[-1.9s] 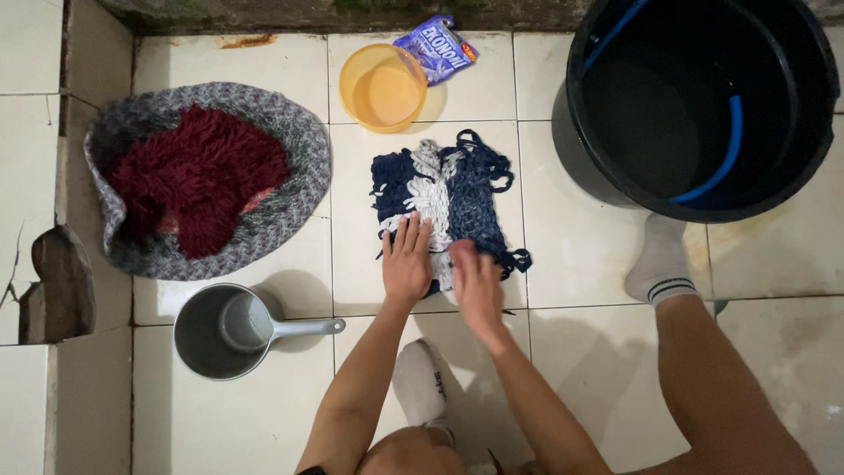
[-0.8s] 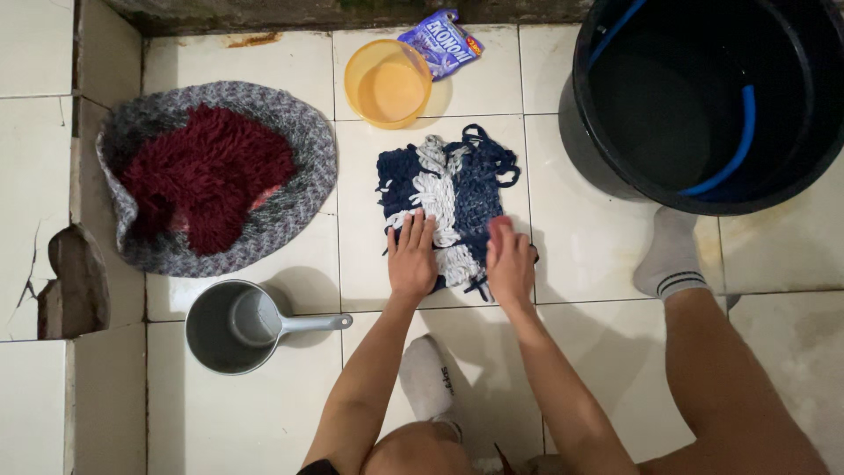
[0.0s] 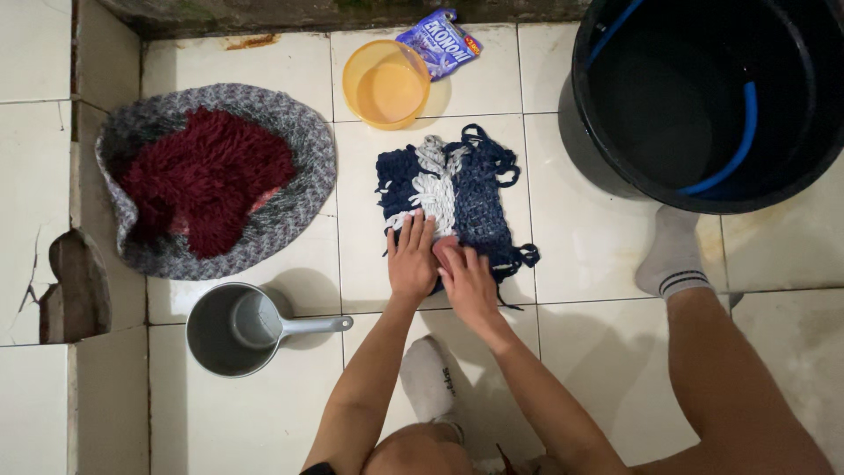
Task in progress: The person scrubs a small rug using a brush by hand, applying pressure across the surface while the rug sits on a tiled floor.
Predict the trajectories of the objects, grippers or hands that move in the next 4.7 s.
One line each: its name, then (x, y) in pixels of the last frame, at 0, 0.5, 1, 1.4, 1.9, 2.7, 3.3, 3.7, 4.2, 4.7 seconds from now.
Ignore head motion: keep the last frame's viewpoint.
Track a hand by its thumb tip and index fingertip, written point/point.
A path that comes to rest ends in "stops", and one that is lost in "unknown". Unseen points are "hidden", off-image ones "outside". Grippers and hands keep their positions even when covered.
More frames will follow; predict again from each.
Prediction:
small pink scrub brush: (447, 248) (448, 248) (461, 244) (475, 225) (457, 217) (486, 192) (473, 199) (476, 219) (454, 216) (479, 201)
navy and white woven rug: (448, 212) (450, 214) (450, 211) (450, 213) (451, 213) (450, 214) (450, 216) (450, 231) (453, 245) (454, 245)
right hand: (442, 272)/(447, 249) (441, 270)/(448, 246) (452, 266)/(459, 243) (464, 243)/(474, 224) (449, 238)/(453, 219) (476, 207)/(485, 190) (465, 222)/(476, 194) (466, 243)/(476, 217) (447, 243)/(455, 215) (465, 222)/(474, 200)

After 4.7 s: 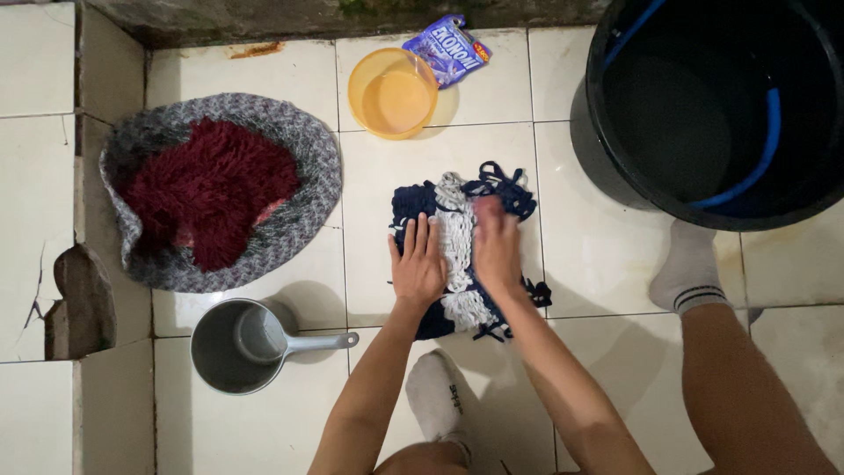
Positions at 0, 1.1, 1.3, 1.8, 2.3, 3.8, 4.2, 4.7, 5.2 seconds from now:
small pink scrub brush: (488, 210) (445, 214) (497, 187) (501, 183) (503, 200) (441, 252) (416, 236) (401, 252) (401, 254)
navy and white woven rug: (463, 255) (462, 253) (464, 253) (465, 255) (464, 255) (456, 220) stops
left hand: (441, 257)/(430, 220) (439, 254)/(429, 219) (438, 254)/(429, 221) (438, 256)/(428, 222) (437, 256)/(428, 220) (446, 284)/(435, 253) (417, 263)/(407, 229) (412, 273)/(408, 246) (411, 275)/(409, 248)
right hand: (474, 231)/(483, 209) (444, 234)/(448, 212) (478, 203)/(490, 183) (487, 202)/(498, 179) (489, 219)/(499, 196) (446, 283)/(451, 243) (440, 272)/(452, 233) (452, 264)/(456, 232) (452, 265)/(457, 233)

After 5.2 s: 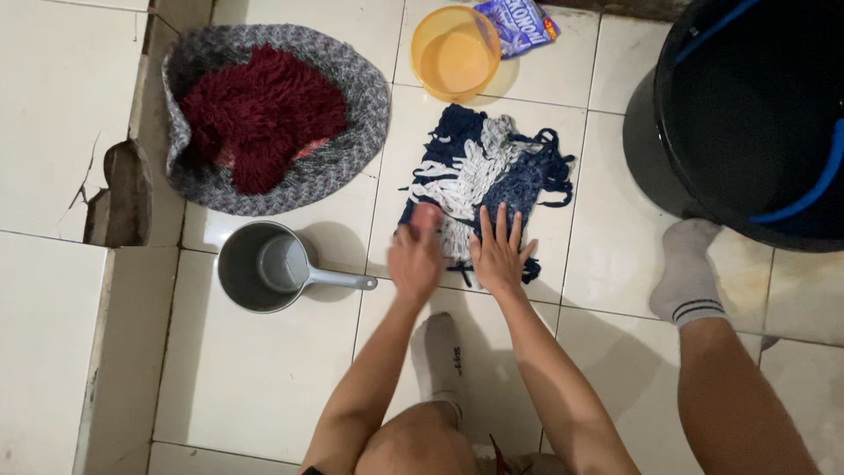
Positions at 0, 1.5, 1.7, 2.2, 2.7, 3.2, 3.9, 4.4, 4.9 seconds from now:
small pink scrub brush: (426, 218) (424, 214) (391, 210) (415, 219) (431, 227) (430, 225) (465, 237) (465, 245) (458, 247)
left hand: (432, 240)/(435, 213) (430, 234)/(432, 211) (407, 231)/(396, 204) (422, 242)/(422, 213) (435, 253)/(436, 223) (433, 251)/(436, 222) (461, 263)/(471, 236) (459, 266)/(470, 241) (452, 266)/(467, 243)
right hand: (473, 239)/(484, 208) (465, 247)/(494, 206) (460, 253)/(494, 206) stops

